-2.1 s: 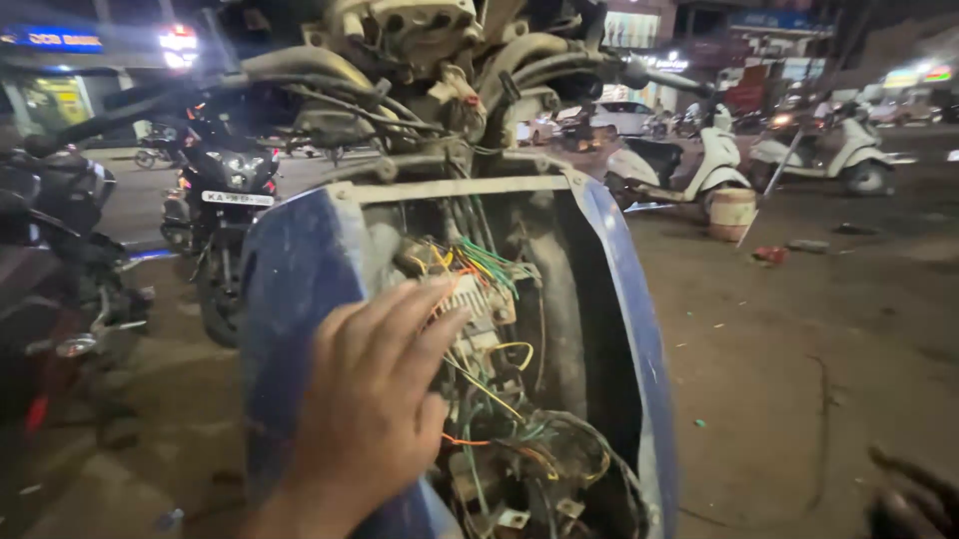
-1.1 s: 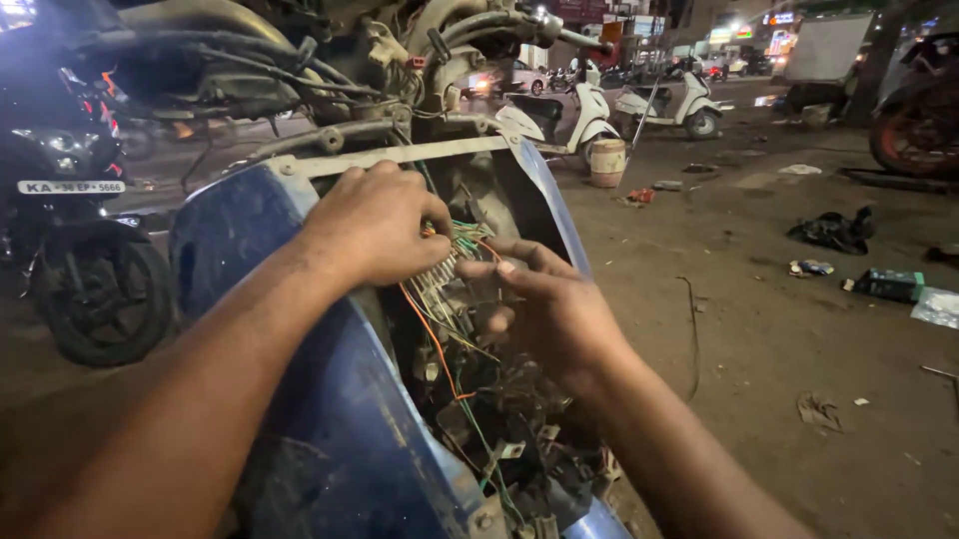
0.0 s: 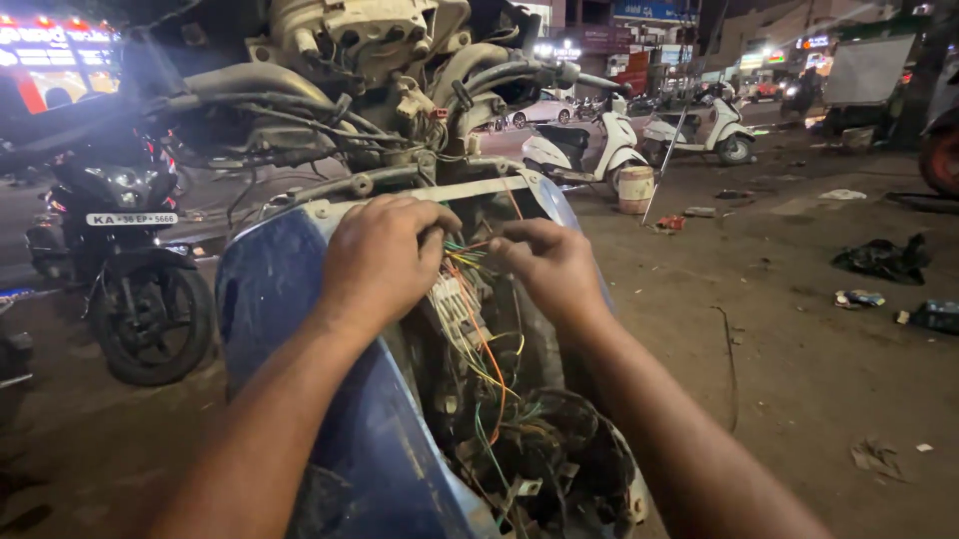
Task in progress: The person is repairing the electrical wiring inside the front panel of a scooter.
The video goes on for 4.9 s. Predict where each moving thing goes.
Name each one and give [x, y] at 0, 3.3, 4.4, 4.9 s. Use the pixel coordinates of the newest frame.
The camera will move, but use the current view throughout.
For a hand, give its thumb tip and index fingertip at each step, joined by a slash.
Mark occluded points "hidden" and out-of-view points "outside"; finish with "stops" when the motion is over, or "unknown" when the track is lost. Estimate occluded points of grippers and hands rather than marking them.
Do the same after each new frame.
large scissors with brass handles: hidden hidden [537, 313] [535, 282]
left hand: [440, 236]/[450, 226] [462, 215]/[452, 215] [448, 211]/[450, 209] [435, 215]/[449, 201]

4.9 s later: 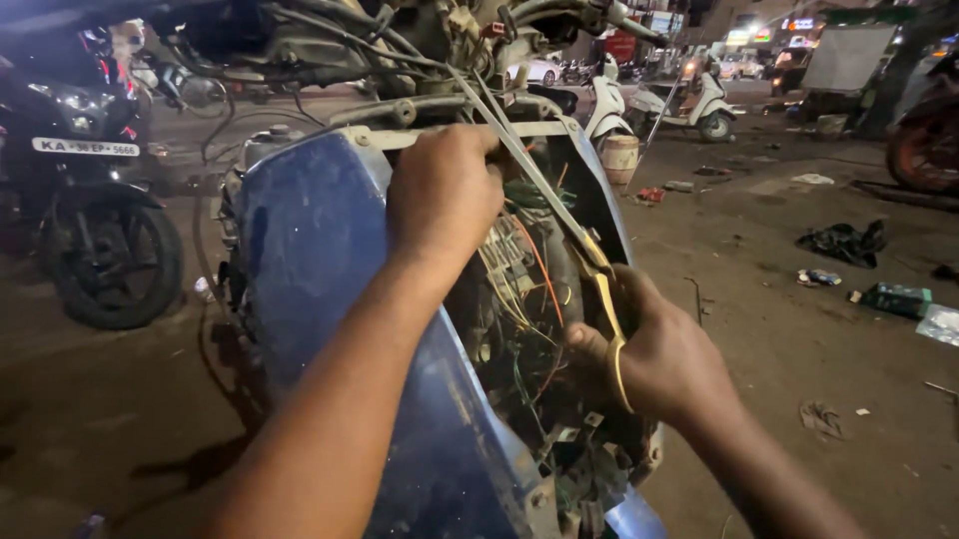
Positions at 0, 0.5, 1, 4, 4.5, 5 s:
large scissors with brass handles: [584, 249] [573, 233] [566, 232] hidden hidden outside
left hand: [486, 165]/[502, 151] [503, 170]/[504, 160] [500, 165]/[503, 149] [693, 484]/[706, 449] [709, 508]/[732, 482] [699, 515]/[702, 504]
right hand: [566, 333]/[617, 268] [565, 312]/[608, 248] [551, 313]/[599, 245] unknown

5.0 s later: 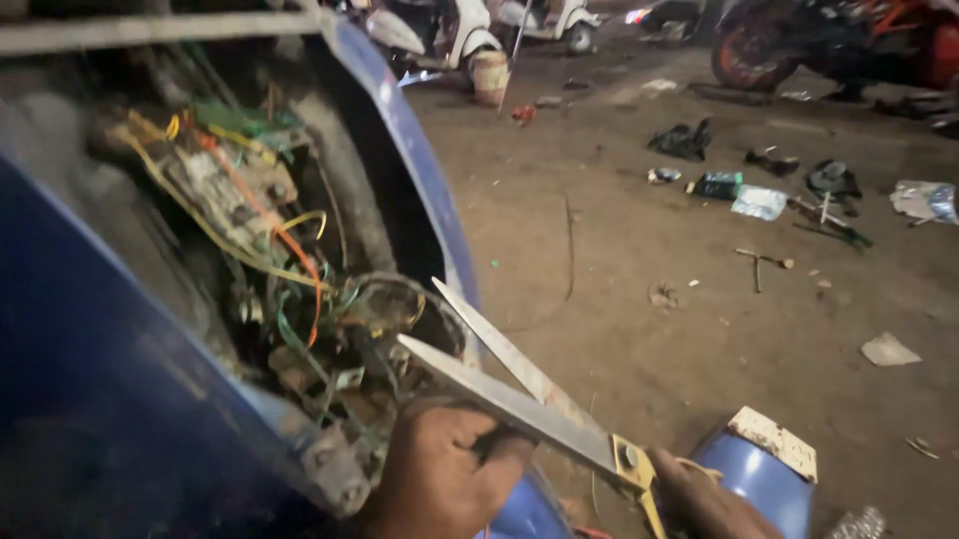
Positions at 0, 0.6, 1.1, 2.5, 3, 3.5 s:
large scissors with brass handles: [599, 446] [600, 441] [588, 453] [594, 452] [596, 444] [673, 386]
left hand: [528, 440]/[532, 427] [520, 435]/[515, 431] [522, 460]/[525, 470] [519, 470]/[531, 466] [525, 464]/[535, 455] [540, 447]/[542, 428]
right hand: outside/[692, 480] outside/[656, 448] outside/[632, 440] outside/[638, 426] [630, 538]/[651, 434] [618, 532]/[627, 457]

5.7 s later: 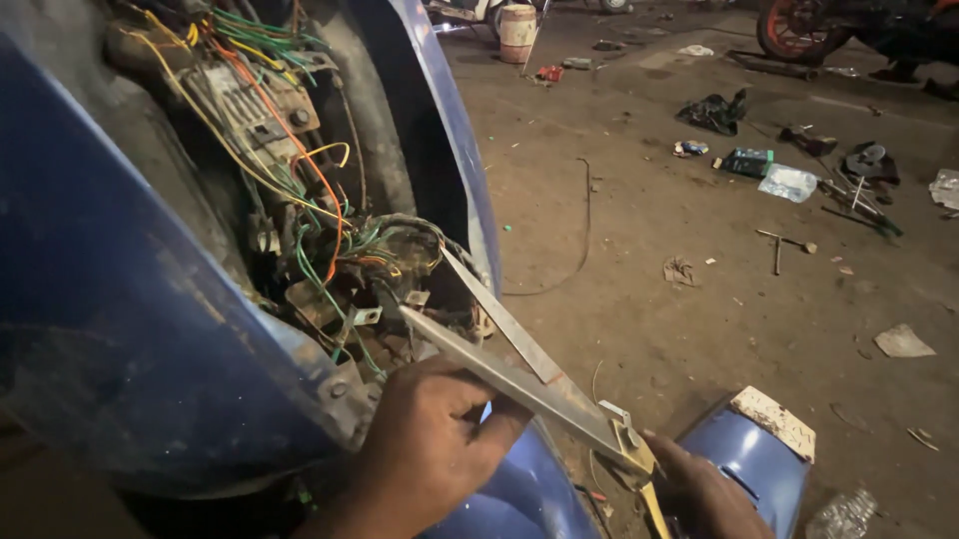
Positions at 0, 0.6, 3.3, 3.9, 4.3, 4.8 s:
length of orange wire: [551, 380] [584, 405] hidden [353, 170] [361, 207] [366, 212]
left hand: [527, 409]/[525, 390] [548, 431]/[556, 408] [453, 331]/[439, 305] [195, 17]/[212, 5] outside [216, 11]/outside
right hand: [664, 517]/[649, 454] [691, 495]/[653, 420] unknown

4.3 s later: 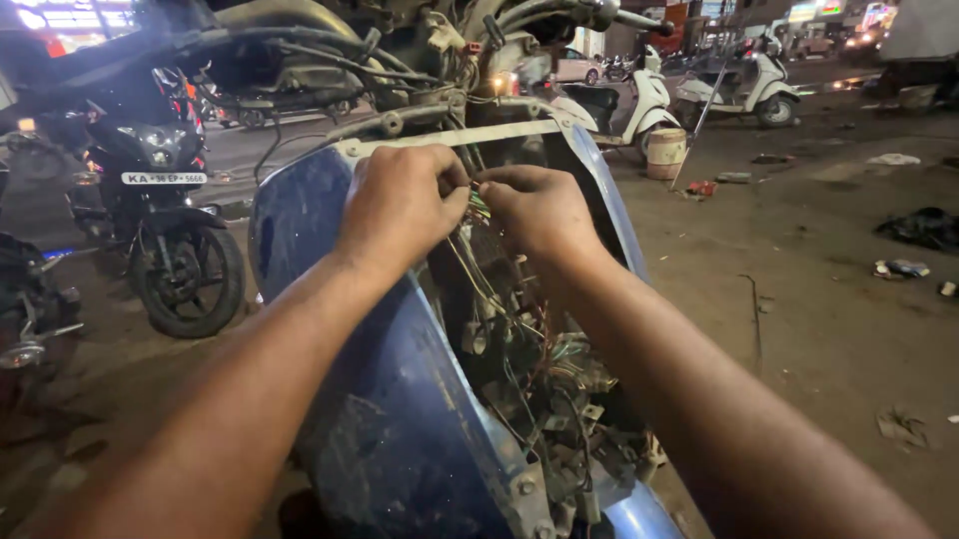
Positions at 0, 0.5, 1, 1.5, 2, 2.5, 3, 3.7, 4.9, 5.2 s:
length of orange wire: [545, 322] [549, 326] [545, 337] [530, 336] [531, 333] [533, 328] [533, 327] [520, 277] [508, 272] [507, 270]
left hand: [468, 190]/[462, 185] [469, 195]/[457, 189] [451, 207]/[429, 207] [444, 174]/[457, 167] [474, 212]/[463, 192] [448, 178]/[480, 168] [469, 211]/[465, 198] [461, 193]/[468, 187] [458, 160]/[461, 152] [462, 191]/[460, 181]
right hand: [484, 188]/[477, 185] [486, 195]/[478, 196] [461, 217]/[460, 201] [472, 206]/[482, 188] [478, 206]/[479, 192] [479, 203]/[480, 189] stops

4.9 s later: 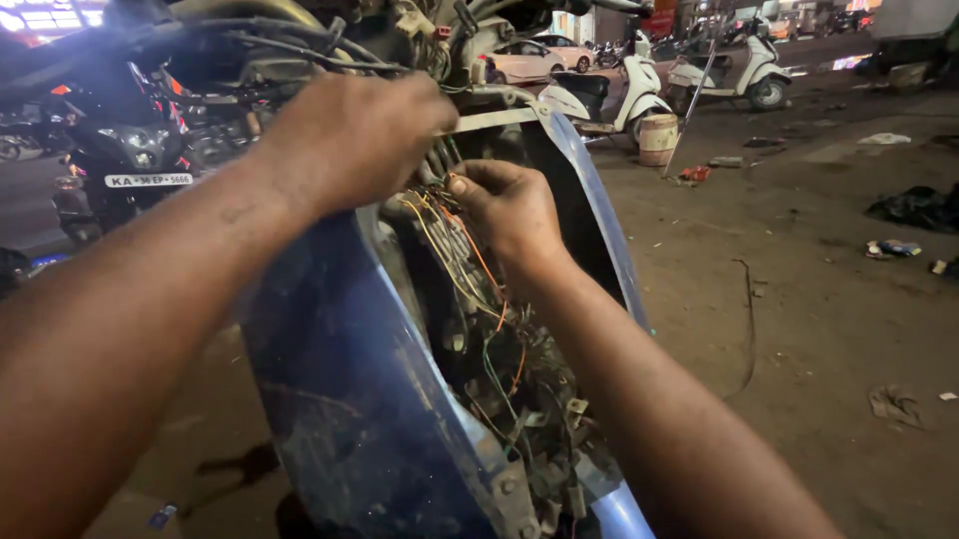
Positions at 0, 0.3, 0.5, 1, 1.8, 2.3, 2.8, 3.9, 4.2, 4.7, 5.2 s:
length of orange wire: [482, 262] [480, 260] [477, 259] [475, 264] [475, 258] [542, 254] [500, 275] [509, 272] [525, 291] [523, 290] [510, 273]
left hand: [421, 146]/[425, 138] [428, 180]/[426, 169] [441, 168]/[418, 159] [433, 184]/[420, 175] [437, 161]/[426, 161] [462, 206]/[449, 183] [442, 363]/[445, 326] [531, 360]/[523, 352] [510, 350]/[498, 350] [488, 372]/[484, 358] [499, 364]/[487, 355]
right hand: [448, 184]/[448, 177] [446, 186]/[446, 175] [448, 185]/[447, 174] [446, 188]/[445, 175] [456, 177]/[453, 162] [597, 280]/[582, 264] [554, 350]/[546, 327] [553, 374]/[561, 353] [553, 371]/[564, 356] [524, 391]/[546, 340] [500, 367]/[510, 349]

